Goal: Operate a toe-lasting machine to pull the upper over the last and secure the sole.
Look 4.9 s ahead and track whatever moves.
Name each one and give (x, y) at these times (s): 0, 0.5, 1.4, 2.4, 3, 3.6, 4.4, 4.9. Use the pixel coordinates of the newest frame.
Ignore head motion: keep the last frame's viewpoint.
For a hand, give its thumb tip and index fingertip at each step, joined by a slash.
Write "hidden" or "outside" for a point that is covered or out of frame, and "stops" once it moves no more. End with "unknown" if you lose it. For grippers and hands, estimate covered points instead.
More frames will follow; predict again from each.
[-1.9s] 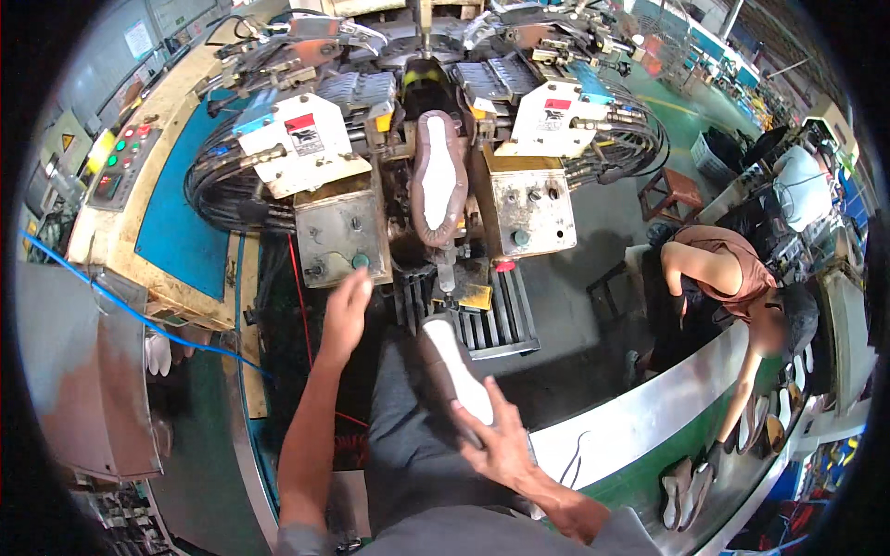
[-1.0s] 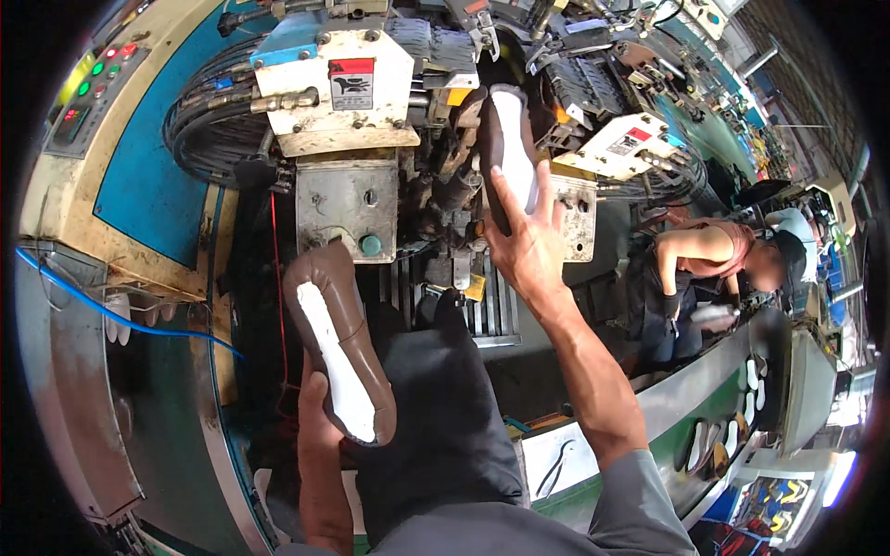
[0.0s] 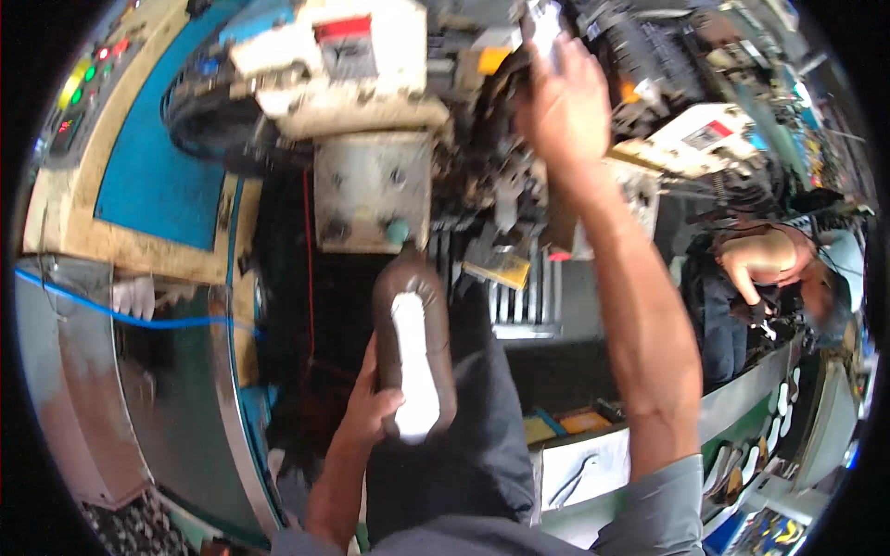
brown shoe on last with white insole: (413, 347) (403, 355) (150, 354) hidden hidden hidden hidden (149, 372)
brown shoe on last with white insole: (548, 39) (577, 27) hidden hidden hidden hidden (459, 375) (459, 375)
brown shoe on last with white insole: hidden hidden hidden hidden (624, 513) (606, 514) (445, 450) (400, 416)
left hand: (400, 398)/(387, 329) (401, 418)/(366, 336) (173, 385)/(164, 359) (232, 412)/(220, 399) (431, 385)/(444, 379) (434, 377)/(448, 373) (398, 395)/(400, 384) (358, 376)/(358, 362)
right hand: (527, 83)/(533, 41) (556, 62)/(549, 16) (602, 395)/(601, 389) (273, 483)/(267, 473) outside (595, 521)/(623, 518) (440, 504)/(454, 440) (440, 486)/(396, 470)

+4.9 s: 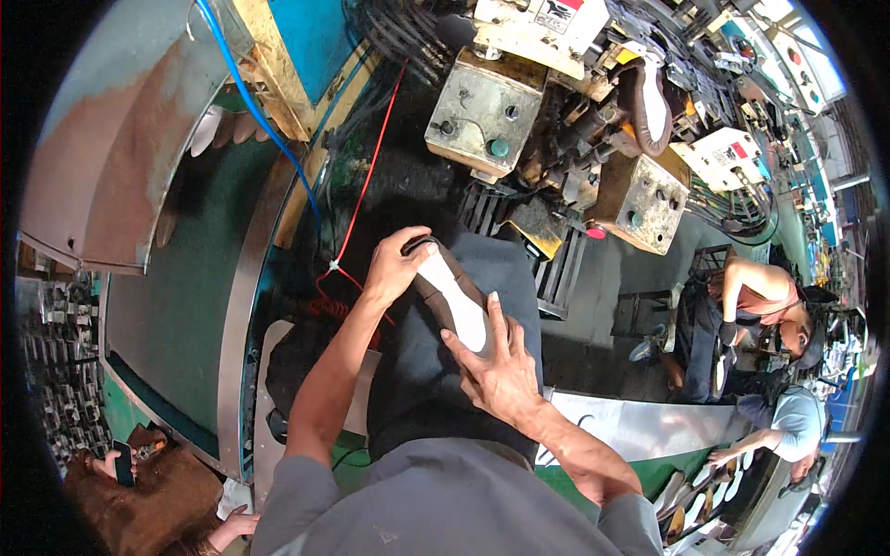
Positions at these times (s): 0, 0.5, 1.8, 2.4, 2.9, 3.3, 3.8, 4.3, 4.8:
brown shoe on last with white insole: (649, 103) (649, 103) (549, 161) (556, 177) (507, 198) (276, 241) (191, 181) (179, 197) (179, 197)
brown shoe on last with white insole: (452, 299) (464, 296) (644, 118) (648, 80) (656, 66) hidden hidden hidden (660, 73)
left hand: (429, 246)/(430, 237) (429, 238)/(433, 235) (445, 195)/(492, 207) (500, 213)/(510, 218) (479, 235)/(481, 218) (273, 272)/(241, 244) (188, 227)/(195, 198) (208, 255)/(196, 228) (359, 246)/(370, 244)
right hand: (473, 378)/(445, 338) (481, 377)/(462, 334) (607, 161)/(634, 128) (608, 99)/(638, 73) (638, 85)/(655, 63) (639, 166)/(647, 137) (602, 346)/(596, 337) (604, 344)/(604, 336) (499, 288)/(511, 261)

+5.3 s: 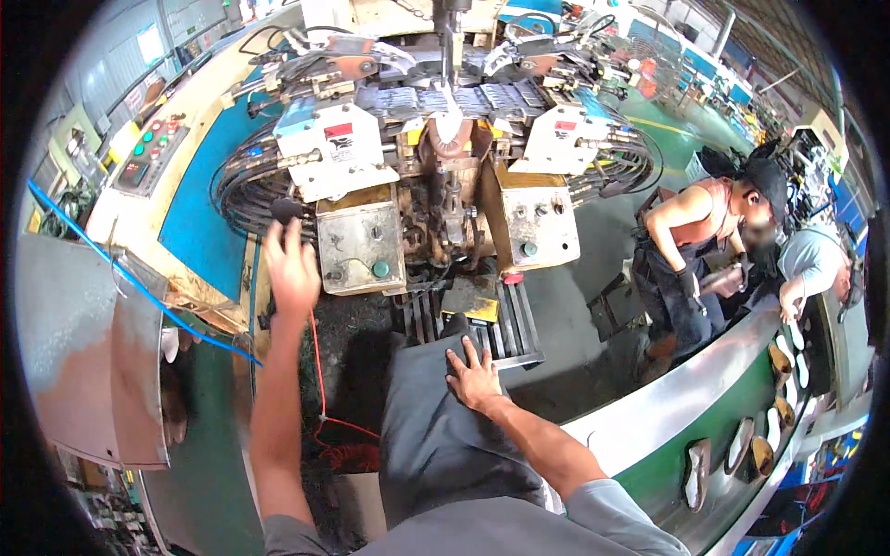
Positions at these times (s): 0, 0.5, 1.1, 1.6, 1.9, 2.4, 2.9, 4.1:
brown shoe on last with white insole: (448, 128) (448, 128) (448, 128) (448, 128) (448, 128) (464, 171) (432, 254) (197, 387)
left hand: (306, 248)/(294, 223) (294, 205)/(287, 194) (302, 206)/(298, 196) (311, 206)/(302, 197) (338, 213)/(336, 198) (447, 157)/(456, 164) (403, 279)/(398, 237) (227, 442)/(215, 408)
right hand: (449, 381)/(449, 352) (443, 378)/(442, 350) (449, 377)/(448, 350) (454, 374)/(453, 346) (443, 378)/(441, 350) (443, 373)/(444, 348) (488, 252)/(467, 236) (521, 368)/(519, 366)

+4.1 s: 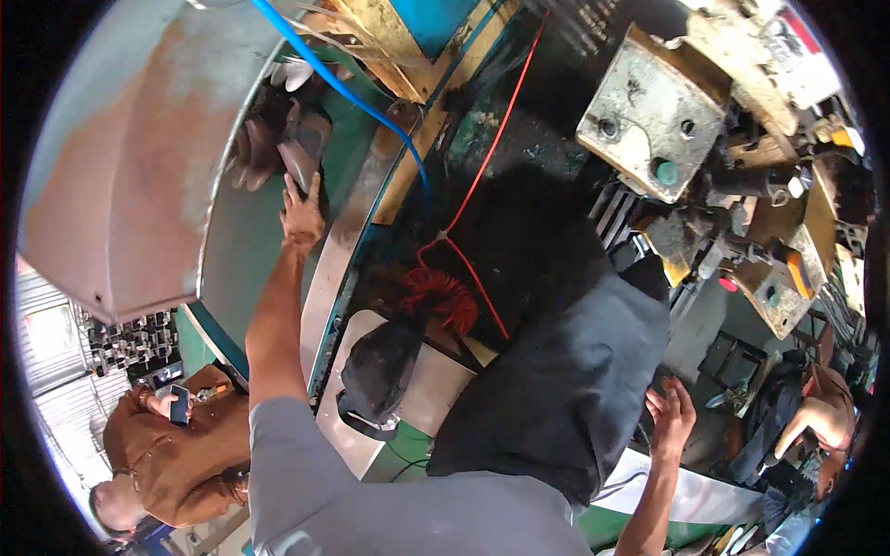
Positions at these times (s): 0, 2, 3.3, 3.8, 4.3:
brown shoe on last with white insole: (305, 145) hidden hidden (257, 168) (257, 168)
brown shoe on last with white insole: (624, 555) (624, 555) (599, 393) (548, 331) (571, 342)
left hand: (311, 218)/(318, 173) (607, 301)/(611, 299) (645, 352)/(657, 337) (550, 291)/(550, 271) (569, 274)/(569, 261)
right hand: (674, 390)/(671, 378) (531, 517)/(522, 517) (583, 464)/(628, 403) (550, 435)/(524, 411) (567, 442)/(559, 417)

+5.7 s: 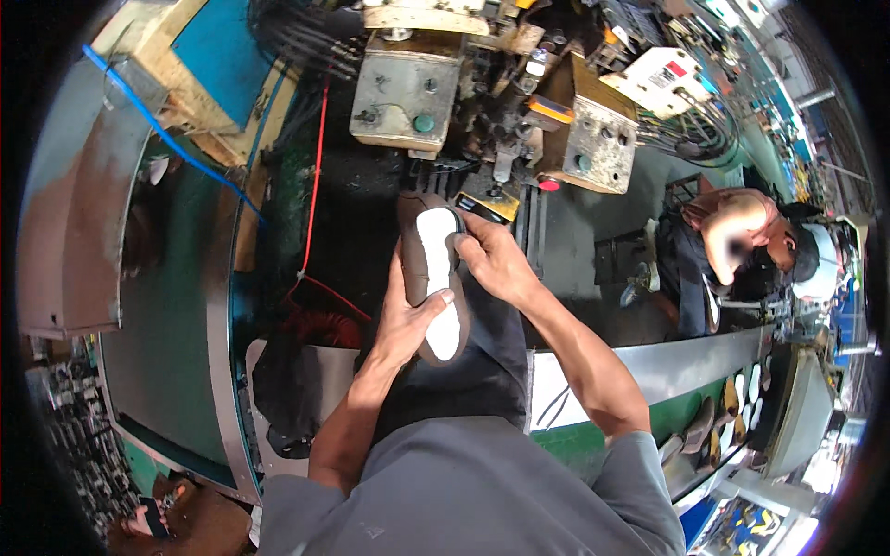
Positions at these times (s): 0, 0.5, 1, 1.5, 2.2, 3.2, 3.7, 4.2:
brown shoe on last with white insole: (435, 278) (419, 259) (388, 259) (398, 271) (576, 60) (569, 53) (555, 52) (555, 12)
left hand: (449, 295)/(412, 238) (404, 264)/(393, 251) (348, 233)/(348, 226) (373, 242)/(372, 240) (448, 251)/(444, 231) (448, 247)/(445, 229) (445, 247)/(444, 229) (434, 246)/(433, 229)
right hand: (456, 244)/(451, 214) (435, 335)/(405, 287) (421, 338)/(376, 310) (432, 349)/(390, 321) (569, 117)/(575, 59) (540, 105)/(559, 60) (530, 103)/(545, 61) (531, 46)/(545, 13)

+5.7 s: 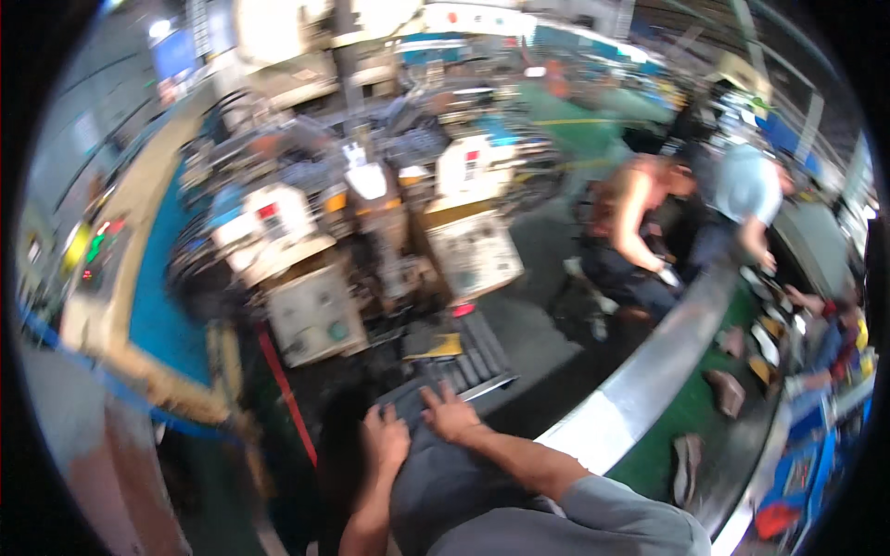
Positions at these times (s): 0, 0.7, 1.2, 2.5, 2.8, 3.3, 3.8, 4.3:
left hand: (400, 421)/(386, 407) (402, 418)/(392, 403) (411, 418)/(395, 403) (413, 417)/(403, 402) (419, 407)/(405, 389) (415, 408)/(404, 393) (417, 409)/(404, 392) (365, 348)/(364, 344)
right hand: (425, 415)/(426, 389) (422, 412)/(420, 387) (424, 412)/(425, 384) (428, 412)/(429, 386) (402, 386)/(397, 383) (290, 504)/(341, 535) (467, 397)/(472, 413) (484, 365)/(481, 363)

